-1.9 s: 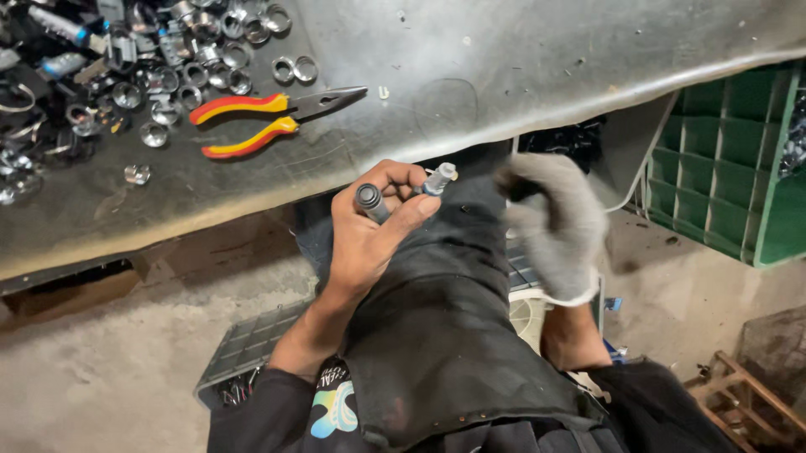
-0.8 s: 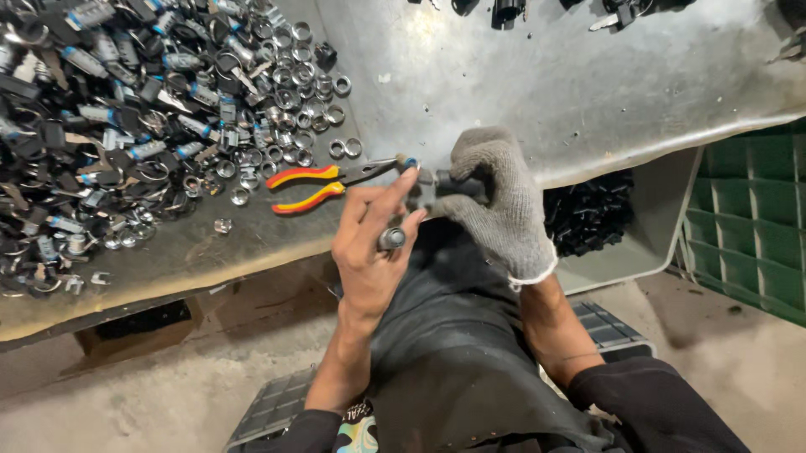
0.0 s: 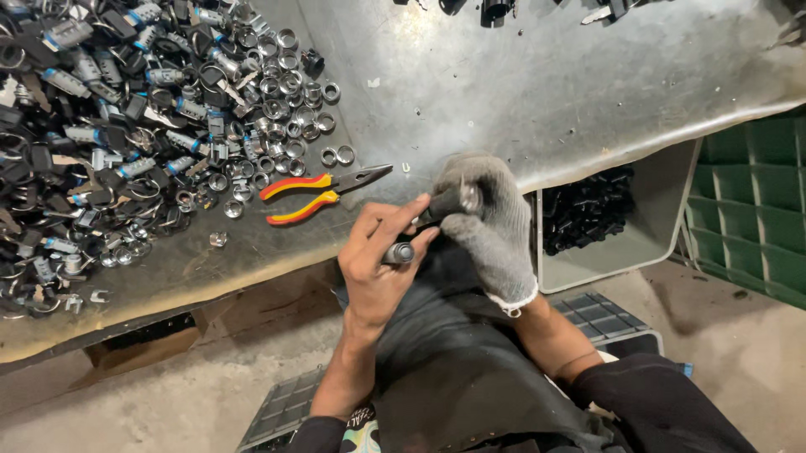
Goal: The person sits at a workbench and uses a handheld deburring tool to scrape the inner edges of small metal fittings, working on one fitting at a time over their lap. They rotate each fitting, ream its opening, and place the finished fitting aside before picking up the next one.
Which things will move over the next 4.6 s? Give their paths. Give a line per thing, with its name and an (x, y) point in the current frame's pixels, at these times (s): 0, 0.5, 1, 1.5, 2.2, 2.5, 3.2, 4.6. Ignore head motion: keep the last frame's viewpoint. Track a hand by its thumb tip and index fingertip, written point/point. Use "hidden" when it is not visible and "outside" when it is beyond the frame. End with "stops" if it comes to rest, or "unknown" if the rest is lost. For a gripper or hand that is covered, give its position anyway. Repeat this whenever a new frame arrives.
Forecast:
gray screwdriver-like tool: (399, 253) (376, 282) (391, 285) (347, 268) (336, 258) (371, 253) (398, 263) (406, 344)
silver lock cylinder with key: (463, 198) (451, 215) (432, 236) (434, 245) (432, 273) (432, 298) (443, 297) (480, 312)
black cylindrical lock housing: (447, 204) (443, 221) (434, 240) (434, 251) (434, 277) (432, 301) (444, 300) (483, 314)
left hand: (436, 234)/(423, 197) (416, 237)/(408, 221) (419, 250)/(415, 240) (391, 233)/(392, 223) (243, 230)/(311, 245) (309, 191)/(340, 238) (354, 216)/(360, 252) (388, 365)/(411, 320)
right hand: (443, 218)/(454, 172) (460, 230)/(446, 184) (438, 260)/(430, 207) (449, 247)/(424, 224) (432, 301)/(416, 264) (433, 318)/(417, 302) (454, 320)/(429, 312) (472, 367)/(470, 332)

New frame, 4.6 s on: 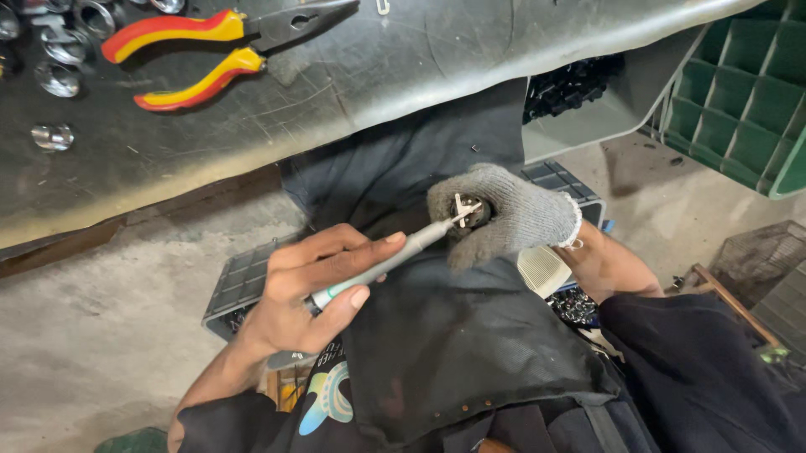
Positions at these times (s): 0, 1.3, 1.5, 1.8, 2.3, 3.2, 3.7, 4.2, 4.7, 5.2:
gray screwdriver-like tool: (382, 264) (402, 289) (405, 296) (401, 307) (397, 313) (387, 295) (372, 261) (392, 232) (421, 214) (420, 205)
silver lock cylinder with key: (466, 211) (452, 280) (454, 287) (454, 300) (450, 299) hidden hidden hidden hidden hidden
black cylindrical lock housing: (470, 214) (461, 280) (463, 287) (460, 298) (453, 302) (440, 293) (444, 277) (451, 239) (452, 223) (444, 220)
left hand: (360, 287)/(389, 236) (388, 311)/(420, 271) (389, 320)/(418, 279) (384, 334)/(420, 296) (392, 340)/(429, 297) (355, 334)/(395, 274) (321, 286)/(391, 245) (403, 253)/(394, 214) (434, 225)/(432, 198) (432, 218)/(417, 199)
right hand: (454, 275)/(452, 234) (440, 316)/(446, 291) (441, 322)/(448, 295) (438, 332)/(450, 310) (434, 332)/(440, 310) (439, 318)/(427, 287) (445, 306)/(433, 255) (442, 265)/(453, 225) (441, 242)/(447, 186) (436, 240)/(450, 194)

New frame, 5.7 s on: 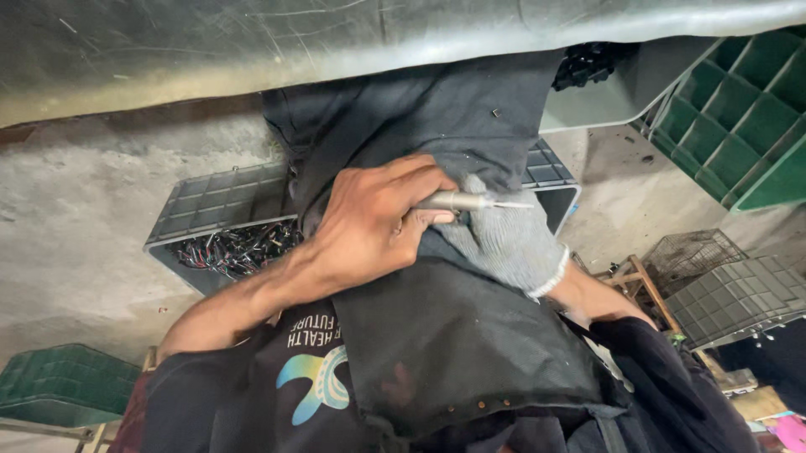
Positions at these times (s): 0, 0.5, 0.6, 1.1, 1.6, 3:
gray screwdriver-like tool: (443, 200) (442, 191) (438, 190) (458, 157) (442, 186) (419, 250)
black cylindrical lock housing: (458, 215) (452, 207) (446, 207) (461, 195) (462, 173) (457, 210)
left hand: (439, 215)/(443, 192) (433, 209)/(444, 187) (428, 204)/(438, 186) (461, 178)/(460, 146) (447, 197)/(467, 168) (433, 234)/(451, 222)
right hand: (440, 225)/(458, 185) (442, 218)/(457, 179) (438, 218)/(456, 189) (442, 218)/(435, 190) (447, 199)/(456, 154) (457, 228)/(445, 217)

